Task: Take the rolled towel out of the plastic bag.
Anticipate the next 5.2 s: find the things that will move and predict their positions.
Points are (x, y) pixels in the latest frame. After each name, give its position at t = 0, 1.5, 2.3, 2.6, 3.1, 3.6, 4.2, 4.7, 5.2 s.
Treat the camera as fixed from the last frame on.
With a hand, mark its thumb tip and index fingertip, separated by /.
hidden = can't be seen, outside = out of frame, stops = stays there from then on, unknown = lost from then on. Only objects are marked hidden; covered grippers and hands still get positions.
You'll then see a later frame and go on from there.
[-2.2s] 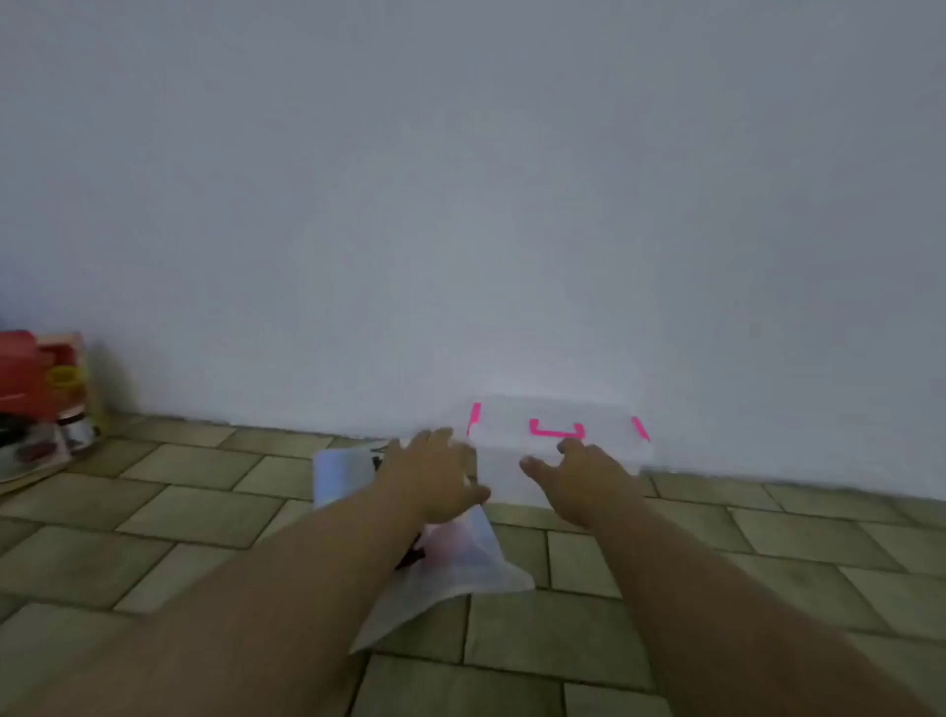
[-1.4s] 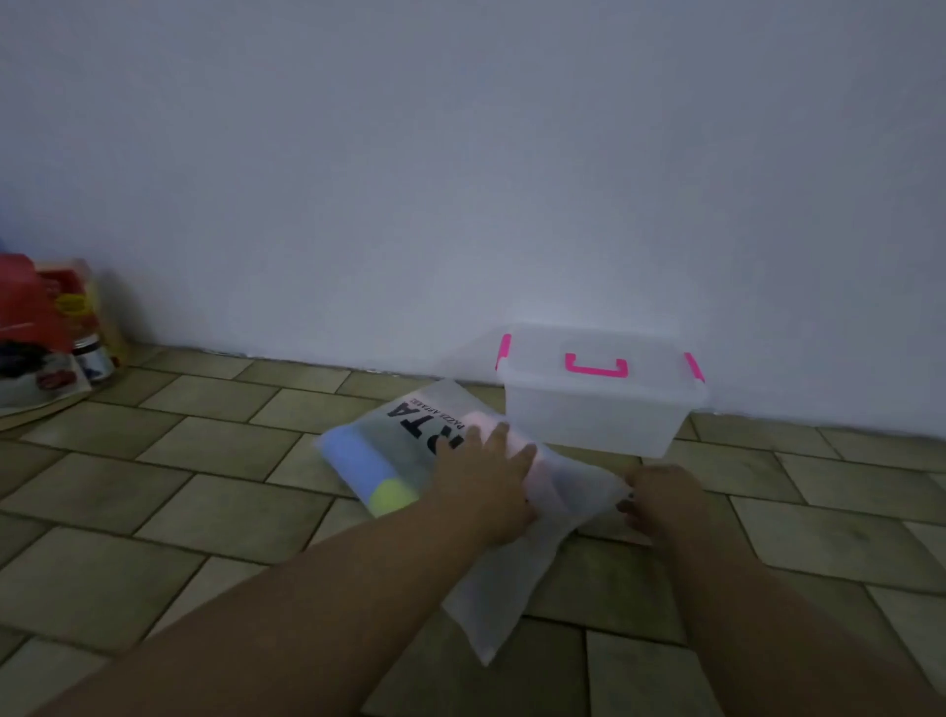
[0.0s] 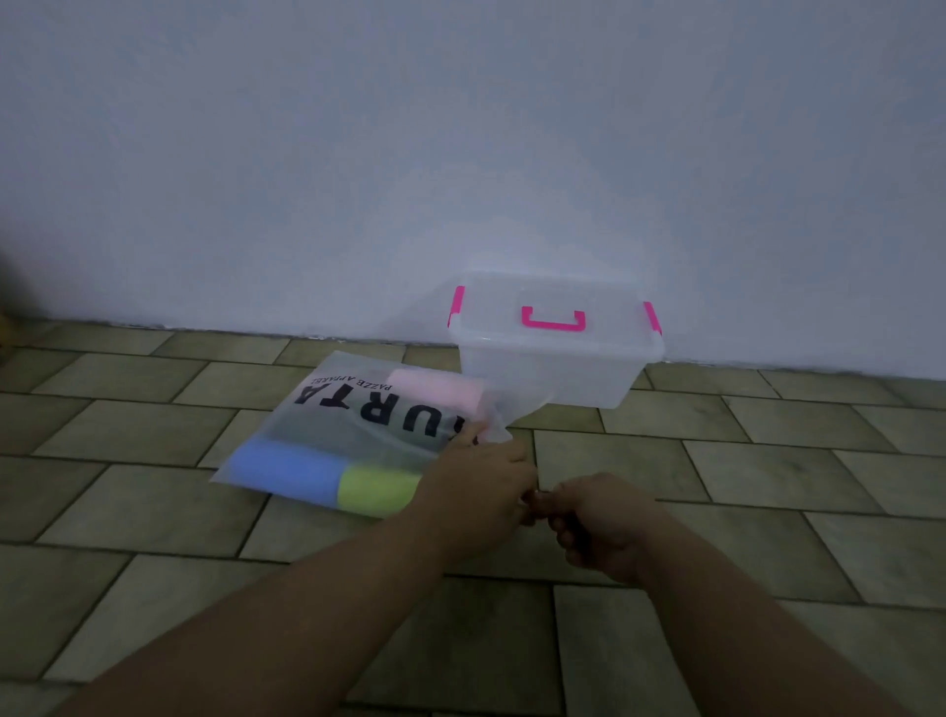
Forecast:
translucent plastic bag with black lettering: (377, 441) (404, 440) (408, 447) (435, 456) (409, 458) (402, 463) (411, 465) (403, 465) (396, 467)
light pink rolled towel: (479, 402) (479, 402) (479, 402) (479, 402) (485, 411) (493, 417) (641, 418) (566, 413) (566, 413)
left hand: (535, 508)/(520, 502) (503, 433)/(482, 441) (525, 424)/(493, 390) (461, 421)/(466, 360) (439, 427)/(468, 362) (457, 416)/(463, 374) (459, 417)/(463, 373) (448, 438)/(454, 378) (460, 442)/(467, 385)
right hand: (526, 505)/(536, 522) (590, 390)/(590, 402) (523, 478)/(508, 462) (504, 492)/(505, 490) (499, 425)/(502, 394) (496, 445)/(509, 415) (652, 438)/(673, 424) (505, 446)/(507, 438) (481, 447)/(488, 442)

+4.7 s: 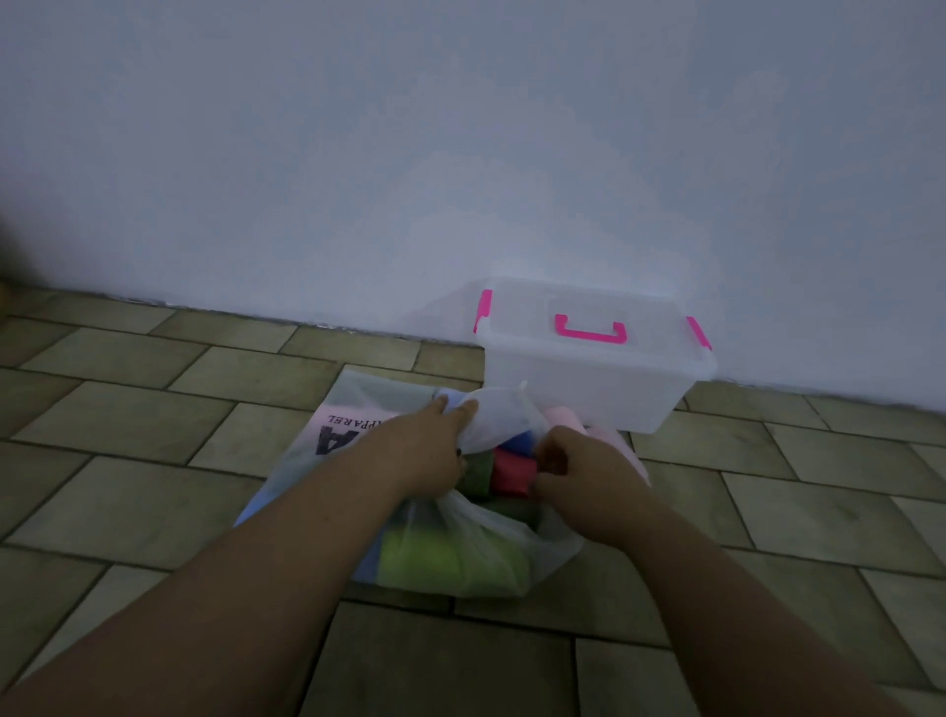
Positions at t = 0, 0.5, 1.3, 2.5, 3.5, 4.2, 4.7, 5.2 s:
translucent plastic bag with black lettering: (414, 488) (408, 490) (417, 494) (411, 494) (407, 493) (409, 494) (430, 505) (406, 500)
red rolled towel: (513, 473) (519, 481) (607, 457) (618, 526) stops
dark green rolled towel: (510, 512) (510, 512) (510, 512) (692, 472) (688, 446) stops
dark green rolled towel: (476, 473) (476, 473) (476, 473) (476, 473) (581, 502) (605, 447) (602, 465) (602, 465)
blue rolled towel: (506, 436) (506, 436) (506, 436) (506, 436) (506, 436) (506, 436) (502, 473) (647, 458)
left hand: (465, 457)/(475, 388) (479, 462)/(490, 398) (478, 482)/(484, 406) (483, 509)/(479, 411) (479, 509)/(472, 409) (489, 479)/(499, 384) (481, 453)/(501, 376) (469, 522)/(471, 411)
right hand: (529, 472)/(532, 463) (502, 470)/(509, 464) (623, 485)/(630, 465) (708, 498)/(721, 476) (616, 503)/(627, 474) (590, 456)/(602, 445) (498, 498)/(504, 458) (679, 461)/(696, 435)

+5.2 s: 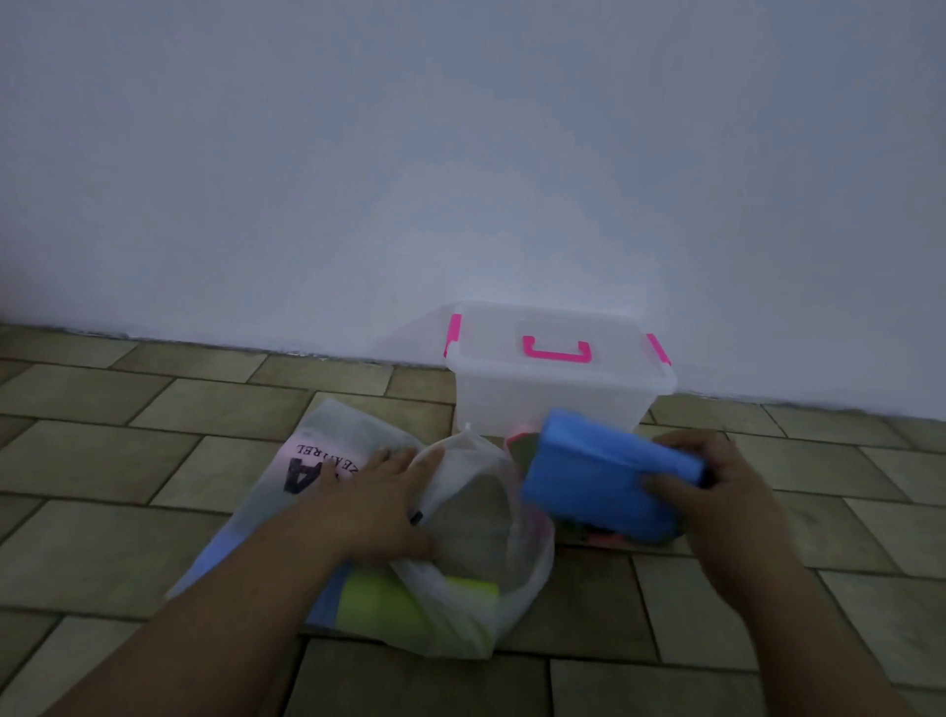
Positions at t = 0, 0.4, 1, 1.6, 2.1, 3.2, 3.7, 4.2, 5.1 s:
translucent plastic bag with black lettering: (377, 529) (373, 528) (366, 542) (370, 539) (379, 534) (384, 549) (391, 554) (403, 490) (347, 509)
blue rolled towel: (606, 476) (601, 469) (636, 509) stops
lime green rolled towel: (417, 611) (417, 611) (442, 622) (491, 557) (609, 450) (617, 468) stops
light pink rolled towel: (313, 461) (313, 461) (313, 461) (313, 461) (313, 461) (313, 461) (313, 461) (313, 461) (523, 621)
left hand: (442, 547)/(441, 435) (436, 581)/(430, 452) (424, 636)/(437, 482) (432, 610)/(434, 468) (454, 588)/(432, 460) (309, 458)/(299, 452) (323, 441)/(322, 450) (364, 288)/(360, 302) (475, 520)/(468, 460)
right hand: (640, 476)/(653, 451) (624, 491)/(630, 468) (448, 659)/(433, 582) (510, 553)/(495, 508) (601, 487)/(620, 455) (492, 626)/(529, 537) (490, 623)/(527, 546) (495, 627)/(526, 554) (497, 647)/(542, 539)

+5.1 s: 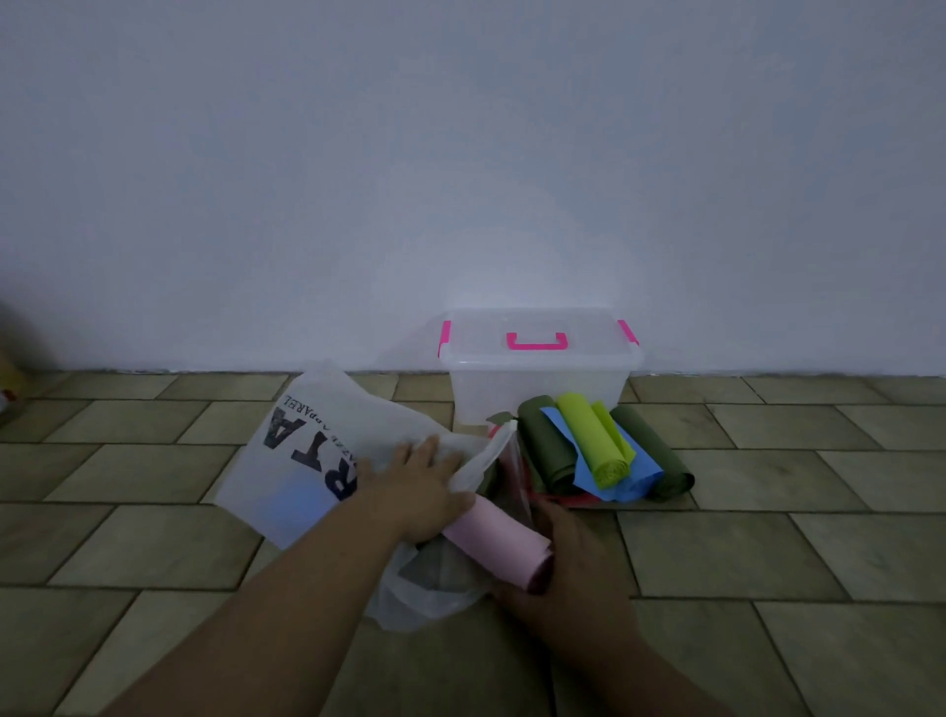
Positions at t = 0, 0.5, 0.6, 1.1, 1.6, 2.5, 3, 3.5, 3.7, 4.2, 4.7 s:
translucent plastic bag with black lettering: (362, 488) (363, 487) (367, 485) (364, 487) (359, 490) (365, 493) (388, 501) (438, 436) (424, 458) (375, 477) (357, 496)
light pink rolled towel: (498, 541) (571, 531) (641, 534) (667, 543) stops
dark green rolled towel: (491, 478) (491, 478) (491, 478) (491, 478) (474, 482) (562, 501) (595, 541) stops
loosely rolled dark green towel: hidden hidden hidden hidden hidden hidden hidden hidden (503, 498) (503, 498) (468, 483)
left hand: (471, 488)/(464, 441) (472, 478)/(461, 428) (474, 474)/(462, 427) (465, 463)/(448, 427) (448, 472)/(438, 429) (456, 507)/(425, 436) (316, 432)/(308, 392) (362, 314)/(381, 254) (330, 351)/(343, 299) (475, 489)/(469, 427) (421, 482)/(418, 441)
right hand: (493, 585)/(529, 499) (599, 531)/(582, 491) (685, 536)/(686, 495) (485, 521)/(475, 487) (467, 492)/(473, 466) (561, 532)/(545, 504) (471, 568)/(495, 505) (480, 565)/(503, 512) (489, 555)/(500, 509) (490, 563)/(503, 509) (492, 508)/(467, 469)

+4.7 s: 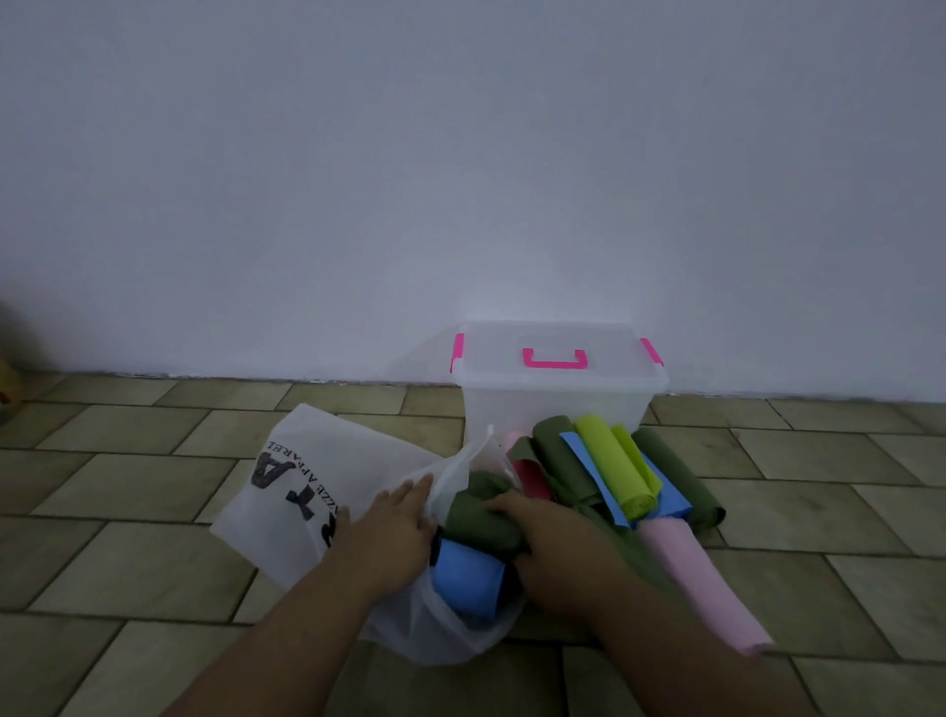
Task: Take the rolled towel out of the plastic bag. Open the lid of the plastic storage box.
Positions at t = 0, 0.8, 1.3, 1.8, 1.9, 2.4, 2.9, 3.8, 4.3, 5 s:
translucent plastic bag with black lettering: (362, 525) (364, 527) (346, 529) (373, 533) (369, 532) (365, 527) (350, 443) (333, 446) stops
clear box lid with pink handle: (556, 353) (556, 353) (556, 353) (556, 353) (556, 353) (556, 353) (556, 353) (556, 353) (553, 355) (547, 331)
loosely rolled dark green towel: (483, 517) (576, 470) stops
blue rolled towel: (469, 578) (469, 578) (458, 578) (690, 427) (660, 455) (675, 462) stops
left hand: (430, 508)/(427, 463) (435, 512)/(430, 466) (433, 516)/(426, 470) (439, 519)/(427, 473) (437, 519)/(423, 474) (431, 653)/(428, 495) (432, 409)/(406, 435) (490, 336)/(466, 355) (454, 355)/(470, 362) (437, 334)/(439, 352)
right hand: (508, 542)/(481, 498) (597, 498)/(613, 436) (466, 593)/(458, 551) (697, 455)/(726, 431) (670, 481)/(678, 452) (597, 504)/(590, 481) (425, 623)/(441, 562) (594, 314)/(607, 305) (657, 359)/(655, 364) (522, 333)/(517, 317)

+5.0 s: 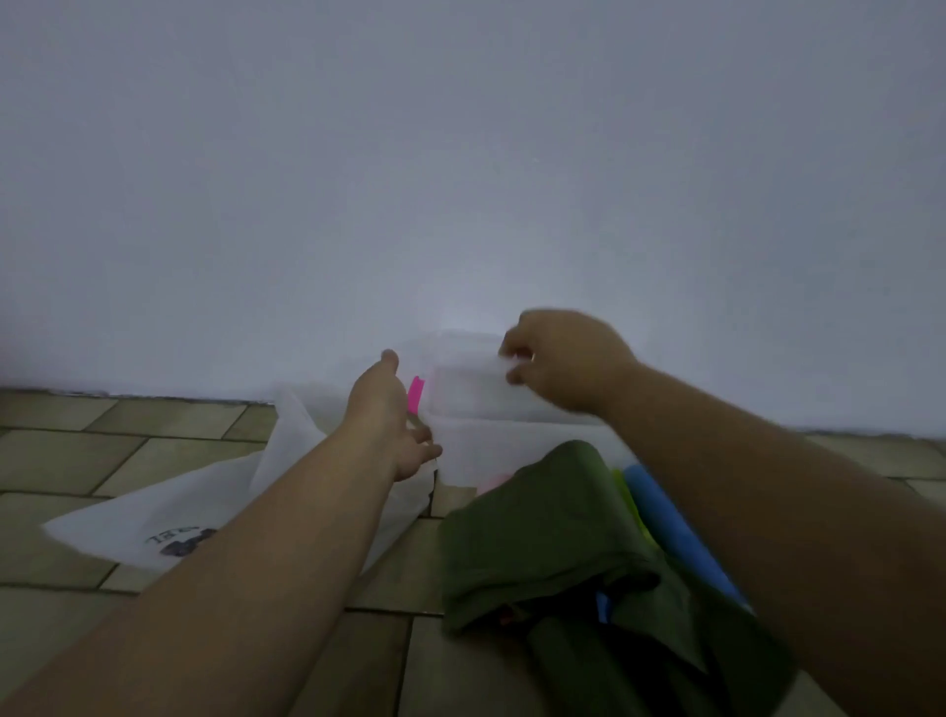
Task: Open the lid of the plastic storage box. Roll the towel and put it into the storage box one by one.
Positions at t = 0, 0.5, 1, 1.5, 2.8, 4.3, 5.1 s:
clear box lid with pink handle: (532, 362) (772, 437) (771, 457) (759, 474) stops
dark green rolled towel: (579, 668) (579, 668) (579, 668) (579, 668) (485, 706) outside outside
loosely rolled dark green towel: (554, 540) (554, 540) (554, 540) (575, 533) (506, 549) stops
blue rolled towel: (680, 532) (680, 532) (680, 532) (684, 525) (637, 561) stops
left hand: (401, 362)/(405, 382) (443, 406)/(416, 381) (439, 409)/(414, 389) (563, 526)/(517, 462) outside/(431, 631) outside/(443, 675) outside/(456, 633)
right hand: (501, 364)/(497, 343) (788, 472)/(780, 450) (751, 487)/(718, 461) (661, 501)/(683, 525) outside/(490, 666) outside/(497, 697) outside

